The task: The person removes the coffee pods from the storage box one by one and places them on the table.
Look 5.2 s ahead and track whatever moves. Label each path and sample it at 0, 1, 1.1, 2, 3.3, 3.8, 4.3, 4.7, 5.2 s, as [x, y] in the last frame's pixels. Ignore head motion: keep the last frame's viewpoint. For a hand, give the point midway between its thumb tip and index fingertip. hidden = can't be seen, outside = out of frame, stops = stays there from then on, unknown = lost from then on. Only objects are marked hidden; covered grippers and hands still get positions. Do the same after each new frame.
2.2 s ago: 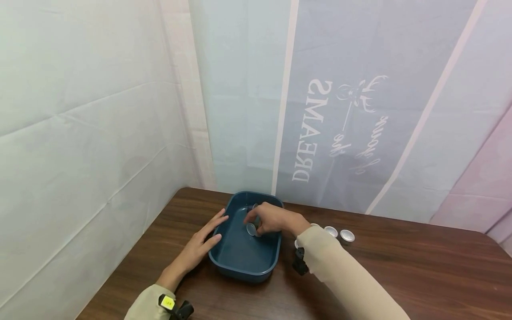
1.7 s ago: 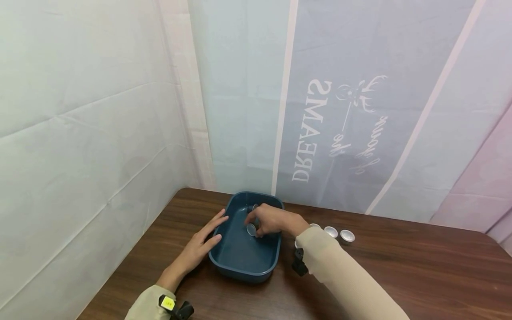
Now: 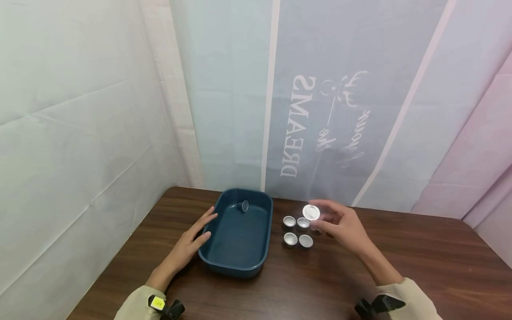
coffee pod with silver foil lid: [311, 213] [327, 237] [327, 238] [321, 245] stops
right hand: [315, 215] [333, 239] [332, 240] [326, 248] [326, 245] [326, 246] [328, 245] stops

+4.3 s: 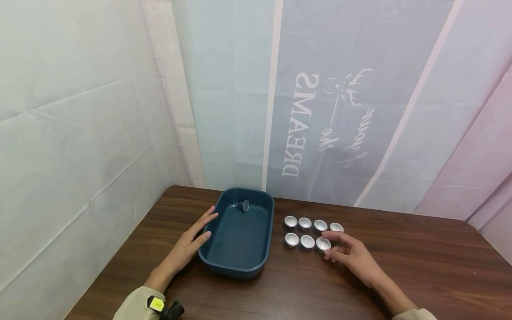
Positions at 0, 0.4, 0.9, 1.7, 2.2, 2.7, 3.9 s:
right hand: [330, 246] [331, 244] [332, 243] [337, 232] [310, 226] [281, 215] [250, 206]

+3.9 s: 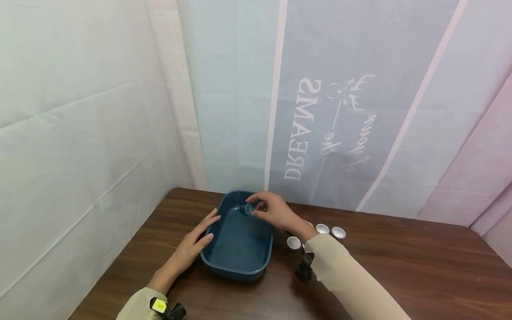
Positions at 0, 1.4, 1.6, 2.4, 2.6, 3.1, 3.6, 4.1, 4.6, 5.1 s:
coffee pod with silver foil lid: [247, 209] [247, 212] [245, 215] [238, 221] [238, 225] [238, 227] [236, 223] [241, 220] [264, 214] [291, 213]
right hand: [252, 209] [248, 209] [247, 214] [240, 225] [239, 227] [238, 231] [237, 226] [242, 223] [266, 218] [295, 217]

